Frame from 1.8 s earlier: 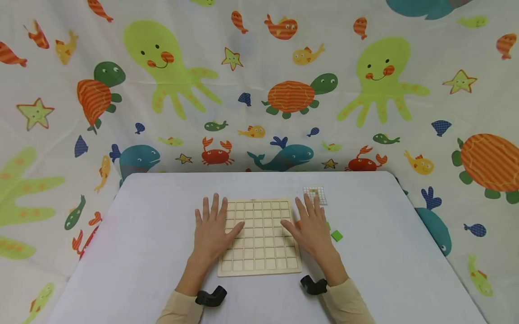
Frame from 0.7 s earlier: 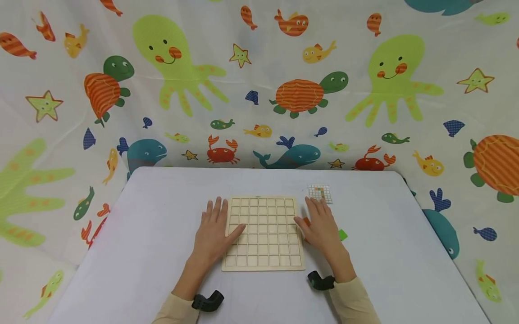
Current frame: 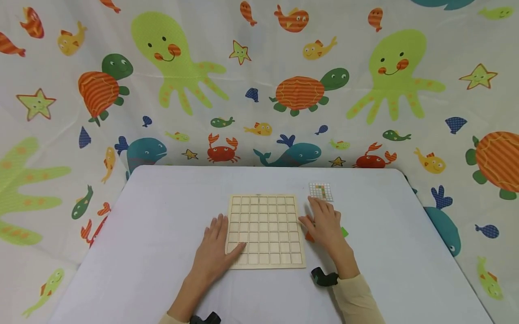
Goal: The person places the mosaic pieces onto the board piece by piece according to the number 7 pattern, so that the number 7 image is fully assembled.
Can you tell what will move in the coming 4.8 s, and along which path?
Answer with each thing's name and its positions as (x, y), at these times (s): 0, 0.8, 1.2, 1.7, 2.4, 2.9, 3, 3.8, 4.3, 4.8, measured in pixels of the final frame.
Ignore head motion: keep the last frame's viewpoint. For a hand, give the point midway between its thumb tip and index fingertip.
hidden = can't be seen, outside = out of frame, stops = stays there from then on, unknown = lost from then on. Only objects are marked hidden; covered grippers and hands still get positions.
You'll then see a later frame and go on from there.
orange square mosaic tile: (306, 219) (306, 219) (306, 219) (306, 218) (306, 218) (306, 216) (306, 216) (296, 210) (285, 209) (275, 209)
left hand: (229, 231) (230, 250) stops
right hand: (300, 208) (302, 215) (303, 221) (301, 219) (300, 220) (301, 217) (300, 217) (291, 212) (280, 210) (271, 210)

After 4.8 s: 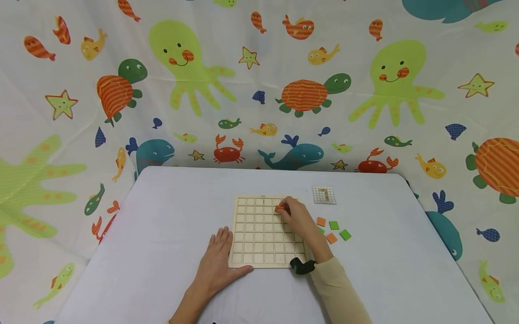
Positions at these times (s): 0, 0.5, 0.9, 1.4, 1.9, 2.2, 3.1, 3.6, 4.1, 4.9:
orange square mosaic tile: (279, 209) (269, 210) (263, 210) (262, 209) stops
right hand: (275, 210) (265, 209) (258, 209) (256, 208) (255, 208) (254, 208) (255, 209) (257, 209) (261, 210) (270, 212)

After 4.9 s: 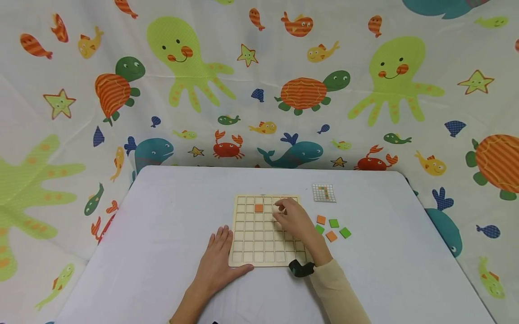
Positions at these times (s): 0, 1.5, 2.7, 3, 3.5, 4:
right hand: (269, 210) (287, 216) (311, 216) (314, 219) (315, 227) (316, 229)

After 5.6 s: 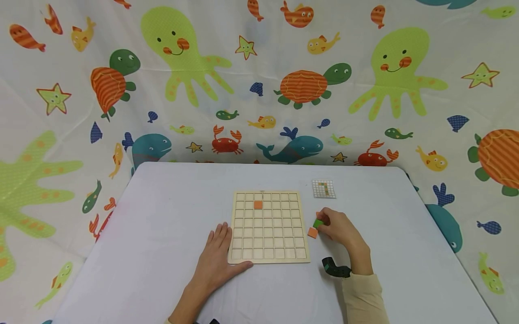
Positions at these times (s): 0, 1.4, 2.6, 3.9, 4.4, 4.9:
green square mosaic tile: (318, 223) (306, 214) (289, 206) (273, 203) (269, 203) (267, 204)
right hand: (313, 225) (303, 216) (286, 207) (269, 203) (266, 203) (263, 203)

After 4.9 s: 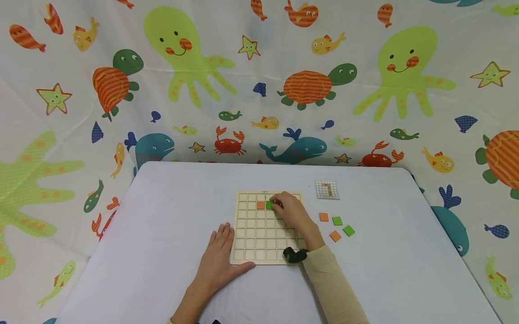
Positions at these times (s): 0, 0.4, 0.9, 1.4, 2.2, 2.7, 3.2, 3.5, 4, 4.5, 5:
right hand: (266, 204) (265, 205) (265, 205) (266, 206) (272, 207) (276, 207) (283, 209) (288, 210) (295, 208) (302, 208) (311, 209)

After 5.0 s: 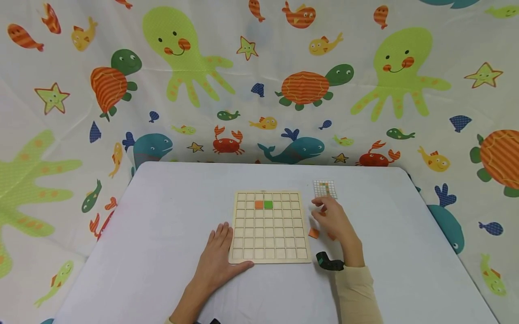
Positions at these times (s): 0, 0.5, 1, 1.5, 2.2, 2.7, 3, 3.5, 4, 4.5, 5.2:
orange square mosaic tile: (322, 216) (322, 216) (322, 216) (321, 215) (322, 215) (322, 214) (322, 213) (321, 212) (318, 211) (314, 208) (304, 204)
right hand: (309, 208) (315, 210) (317, 214) (318, 217) (317, 217) (318, 215) (318, 214) (318, 213) (316, 211) (311, 208) (299, 204)

